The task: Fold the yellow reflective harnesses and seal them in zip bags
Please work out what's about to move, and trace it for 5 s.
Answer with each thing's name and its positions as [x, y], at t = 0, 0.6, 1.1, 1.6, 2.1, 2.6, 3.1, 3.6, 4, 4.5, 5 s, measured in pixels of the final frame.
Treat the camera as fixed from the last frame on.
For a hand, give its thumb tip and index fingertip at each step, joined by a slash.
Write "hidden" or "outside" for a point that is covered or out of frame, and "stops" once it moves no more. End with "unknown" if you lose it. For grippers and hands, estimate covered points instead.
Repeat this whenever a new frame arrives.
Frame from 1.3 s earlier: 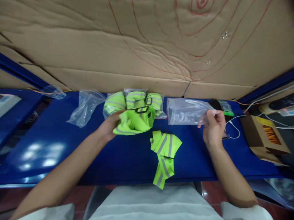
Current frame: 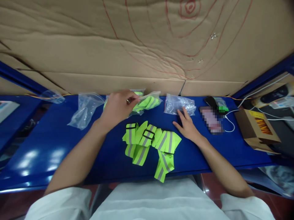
yellow reflective harness: [147, 102] [160, 113] [159, 113] [158, 115] [160, 116] [162, 118] [160, 117] [168, 113] [166, 114] [160, 109] [151, 117]
clear zip bag: [147, 101] [162, 113] [162, 114] [160, 116] [163, 117] [162, 117] [161, 118] [166, 109] [164, 113] [182, 106] [192, 92]
left hand: [140, 100]/[140, 103] [166, 130]/[168, 130] [163, 128]/[163, 130] [166, 132]/[164, 132] [166, 128]/[165, 129] [153, 113]/[154, 113] [151, 123]/[158, 117] [158, 115]/[160, 103] [156, 120]/[159, 116] [156, 115]/[155, 109] [151, 112]/[150, 111]
right hand: [173, 122]/[177, 110] [171, 121]/[171, 128] [171, 121]/[172, 129] [167, 131]/[168, 134] [169, 129]/[168, 133] [168, 130]/[170, 136] [165, 137]/[164, 139] [180, 121]/[179, 118] [178, 124]/[179, 125] [197, 113]/[198, 115] [208, 104]/[206, 106]

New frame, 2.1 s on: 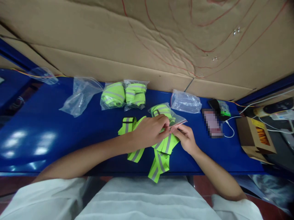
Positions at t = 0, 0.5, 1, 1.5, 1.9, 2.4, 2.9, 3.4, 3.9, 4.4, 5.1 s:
yellow reflective harness: [162, 114] [165, 116] [163, 114] [172, 112] [169, 113] [166, 106] [153, 113] [159, 119] [158, 129] stops
yellow reflective harness: [136, 94] [136, 94] [136, 94] [136, 94] [136, 94] [136, 94] [136, 94] [136, 94] [138, 93] [147, 89] [160, 105]
clear zip bag: [166, 115] [166, 116] [163, 116] [171, 108] [168, 111] [188, 107] [200, 93] [185, 99] [188, 103] [185, 101] [185, 101]
clear zip bag: [136, 94] [136, 94] [136, 94] [136, 94] [136, 94] [136, 94] [136, 94] [136, 94] [138, 92] [149, 86] [161, 106]
left hand: [168, 128]/[166, 128] [157, 110]/[157, 110] [152, 120]/[161, 114] [164, 114]/[167, 100] [160, 119]/[162, 114] [159, 112]/[159, 105] [154, 109]/[152, 107] [149, 109]/[155, 106] [142, 96]/[136, 81] [139, 95]/[148, 89] [171, 125]/[165, 123]
right hand: [171, 128]/[169, 133] [170, 130]/[171, 136] [166, 137]/[164, 138] [183, 122]/[181, 119] [181, 125]/[181, 126] [204, 116]/[203, 118] [216, 108]/[212, 110] [198, 112]/[205, 103] [171, 100]/[174, 93] [177, 95]/[175, 86] [167, 122]/[169, 122]

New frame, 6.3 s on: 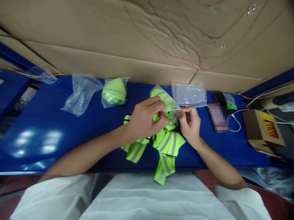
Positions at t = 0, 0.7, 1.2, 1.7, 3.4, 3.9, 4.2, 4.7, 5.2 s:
yellow reflective harness: [165, 105] [170, 104] [168, 102] [171, 109] [170, 100] [174, 100] stops
clear zip bag: [166, 105] [176, 107] [170, 100] [171, 105] [141, 80] [174, 97] [194, 84] [198, 91] [194, 92]
clear zip bag: [114, 92] [114, 92] [114, 92] [114, 92] [114, 92] [114, 92] [114, 92] [121, 91] [121, 92]
left hand: [162, 113]/[160, 119] [160, 92]/[158, 85] [158, 94]/[158, 71] [160, 97]/[164, 77] [136, 77]/[133, 58] [145, 82]/[146, 62] [136, 86]/[135, 72] [129, 89]/[123, 78] [126, 93]/[127, 83]
right hand: [179, 112]/[181, 112] [181, 109]/[180, 103] [182, 106]/[178, 104] [176, 115]/[177, 106] [178, 108]/[178, 117] [180, 124]/[181, 102] [201, 95]/[200, 93] [194, 98]/[207, 88] [186, 106]/[190, 93]

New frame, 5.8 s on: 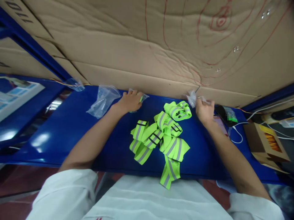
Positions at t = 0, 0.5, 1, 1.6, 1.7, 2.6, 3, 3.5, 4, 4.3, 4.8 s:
yellow reflective harness: [138, 100] [139, 105] [139, 105] [139, 105] [139, 105] [154, 101] [170, 117] [166, 121] [167, 119] [167, 119] [167, 114]
clear zip bag: [197, 99] [145, 93] [101, 94] [110, 101] stops
clear zip bag: [140, 100] [141, 102] [143, 104] [143, 104] [143, 104] [156, 100] [172, 117] [168, 121] [169, 118] [169, 121] [172, 117]
left hand: [140, 103]/[143, 95] [120, 91]/[134, 89] [93, 90]/[67, 76] [159, 134]/[164, 125] [161, 137]/[166, 127] [155, 108]/[158, 93] [164, 124]/[178, 115] [176, 137]/[167, 131] [169, 123]/[163, 127] [166, 138]/[177, 120] [161, 121]/[169, 104]
right hand: [199, 105]/[196, 103] [153, 100]/[143, 100] [174, 115]/[169, 105] [177, 140]/[175, 133] [176, 141]/[173, 133] [180, 123]/[177, 116] [177, 121]/[176, 120] [172, 128]/[173, 132] [177, 127]/[176, 123] [171, 127]/[173, 120] [173, 125]/[177, 113]

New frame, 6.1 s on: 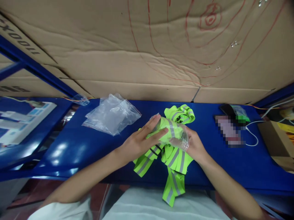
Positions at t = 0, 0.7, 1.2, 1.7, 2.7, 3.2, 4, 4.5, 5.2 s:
yellow reflective harness: [168, 131] [169, 133] [192, 115] [174, 124] [175, 123] [178, 121] stops
clear zip bag: [172, 133] [171, 130] [140, 105] [148, 107] stops
left hand: [156, 141]/[167, 130] [145, 133]/[142, 135] [124, 108]/[118, 105] [139, 118]/[140, 115] [139, 121]/[142, 118] [132, 118]/[137, 117] [129, 115]/[131, 120] [129, 115]/[130, 124] [129, 117]/[129, 125]
right hand: [169, 142]/[171, 129] [176, 143]/[178, 128] [198, 120]/[198, 109] [176, 132]/[181, 123] [178, 129]/[181, 119] [180, 127]/[184, 117] [180, 127]/[183, 118] [181, 127]/[184, 118] [182, 126]/[184, 119]

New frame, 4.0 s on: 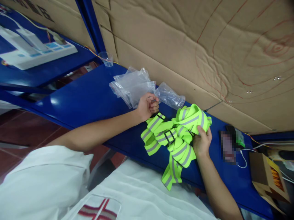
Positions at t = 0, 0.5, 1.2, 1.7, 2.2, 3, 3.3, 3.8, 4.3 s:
yellow reflective harness: [194, 120] [194, 120] [195, 119] [195, 119] [196, 119] [180, 127] [183, 125] [188, 127] [182, 127]
left hand: [155, 95]/[156, 100] [154, 95]/[152, 103] [153, 97]/[152, 103] [153, 96]/[151, 104] [156, 94]/[154, 106] [173, 131]/[180, 117] [175, 133]/[181, 112] [176, 142]/[186, 111] [168, 147]/[183, 119]
right hand: [198, 125]/[201, 119] [198, 125]/[201, 119] [200, 126]/[201, 120] [200, 126]/[201, 120] [202, 126]/[204, 119] [178, 137]/[188, 125] [177, 139]/[201, 125] [186, 132]/[192, 125] [178, 141]/[193, 125]

